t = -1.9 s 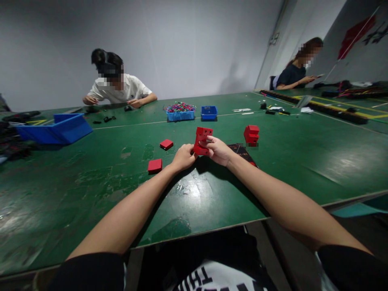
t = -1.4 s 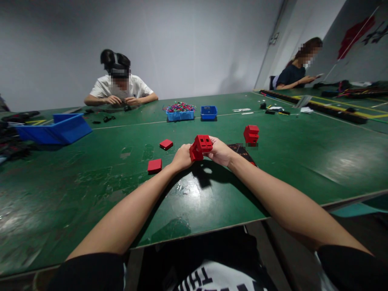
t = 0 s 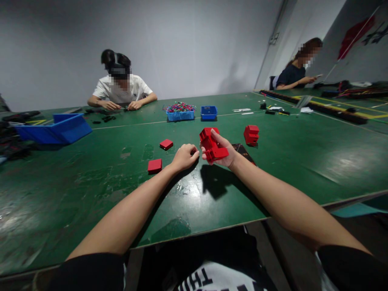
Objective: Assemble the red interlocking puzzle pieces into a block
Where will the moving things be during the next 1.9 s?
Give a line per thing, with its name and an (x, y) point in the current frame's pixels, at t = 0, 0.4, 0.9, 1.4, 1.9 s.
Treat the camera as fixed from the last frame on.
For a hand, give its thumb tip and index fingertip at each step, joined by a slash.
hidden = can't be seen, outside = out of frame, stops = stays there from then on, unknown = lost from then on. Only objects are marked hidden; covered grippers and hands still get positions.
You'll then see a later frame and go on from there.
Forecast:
red interlocking puzzle assembly: (212, 145) (209, 146) (204, 148) (202, 143) (202, 141)
left hand: (198, 153)/(197, 156) (197, 153)/(196, 156) (202, 147)/(197, 136) (203, 155)/(201, 141) (200, 153)/(202, 148)
right hand: (208, 127)/(201, 142) (205, 129)/(197, 143) (196, 143)/(198, 142) (198, 143)/(203, 129) (195, 154)/(203, 131)

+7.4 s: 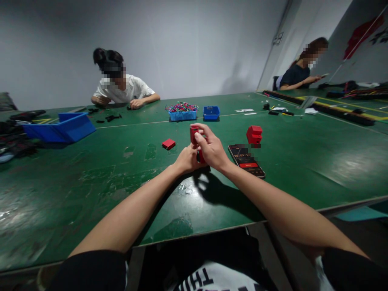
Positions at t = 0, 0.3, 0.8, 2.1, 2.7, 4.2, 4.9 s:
flat red puzzle piece: (194, 134) (206, 135) (208, 137) (212, 140) (215, 139) (215, 134) (209, 141)
right hand: (195, 136)/(189, 128) (210, 125)/(202, 127) (212, 120)/(203, 132) (211, 129)/(207, 138) (221, 123)/(210, 140) (211, 134)/(214, 131) (210, 144)/(204, 137)

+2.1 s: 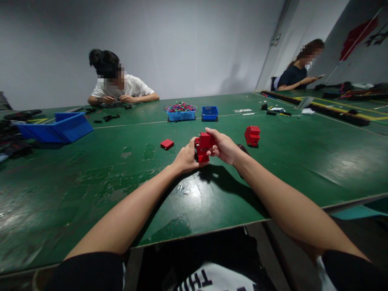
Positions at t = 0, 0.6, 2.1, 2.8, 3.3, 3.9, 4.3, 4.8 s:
flat red puzzle piece: (206, 141) (210, 139) (209, 135) (203, 141) (201, 142) (200, 143) (201, 143) (214, 134)
right hand: (205, 129)/(202, 138) (216, 123)/(205, 140) (206, 134)/(208, 132) (204, 144)/(199, 138) (202, 144)/(197, 140) (203, 144)/(197, 140) (203, 147)/(198, 140) (211, 126)/(214, 131)

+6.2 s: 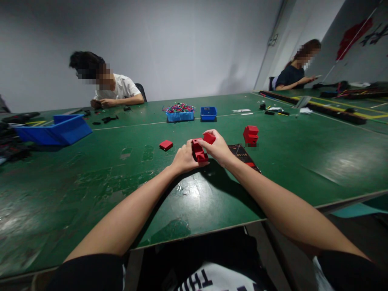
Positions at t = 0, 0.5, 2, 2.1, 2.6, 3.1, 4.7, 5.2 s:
flat red puzzle piece: (209, 139) (204, 143) (201, 150) (201, 150) (200, 151) (200, 151) (200, 149) (200, 146)
right hand: (198, 140)/(204, 135) (197, 153)/(199, 139) (198, 144)/(196, 141) (198, 144)/(197, 141) (197, 145)/(195, 142) (198, 148)/(195, 142) (196, 146)/(193, 143) (194, 147)/(193, 142)

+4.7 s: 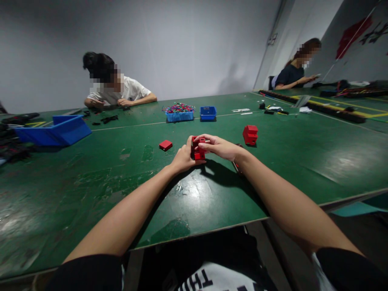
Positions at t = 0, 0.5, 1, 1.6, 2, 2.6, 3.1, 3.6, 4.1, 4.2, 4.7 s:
left hand: (205, 163)/(196, 136) (204, 162)/(197, 137) (203, 162)/(198, 137) (208, 162)/(200, 137) (206, 153)/(200, 137) (205, 154)/(201, 136) (202, 151)/(197, 138) (182, 145)/(171, 136) (194, 155)/(193, 136) (194, 156)/(196, 135) (200, 160)/(196, 133)
right hand: (198, 146)/(194, 142) (195, 147)/(194, 142) (192, 144)/(199, 133) (195, 140)/(197, 140) (197, 137)/(198, 141) (195, 139)/(197, 141) (195, 139)/(195, 141) (192, 143)/(193, 143) stops

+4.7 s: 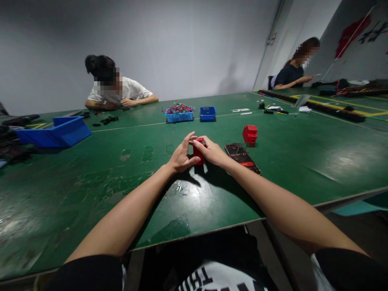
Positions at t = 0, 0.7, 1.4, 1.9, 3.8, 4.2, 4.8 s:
flat red puzzle piece: hidden (210, 150) (209, 141) (199, 135) hidden (207, 141) (198, 139)
right hand: (193, 142)/(194, 142) (210, 148)/(204, 142) (210, 146)/(209, 138) (200, 142)/(202, 127) unknown

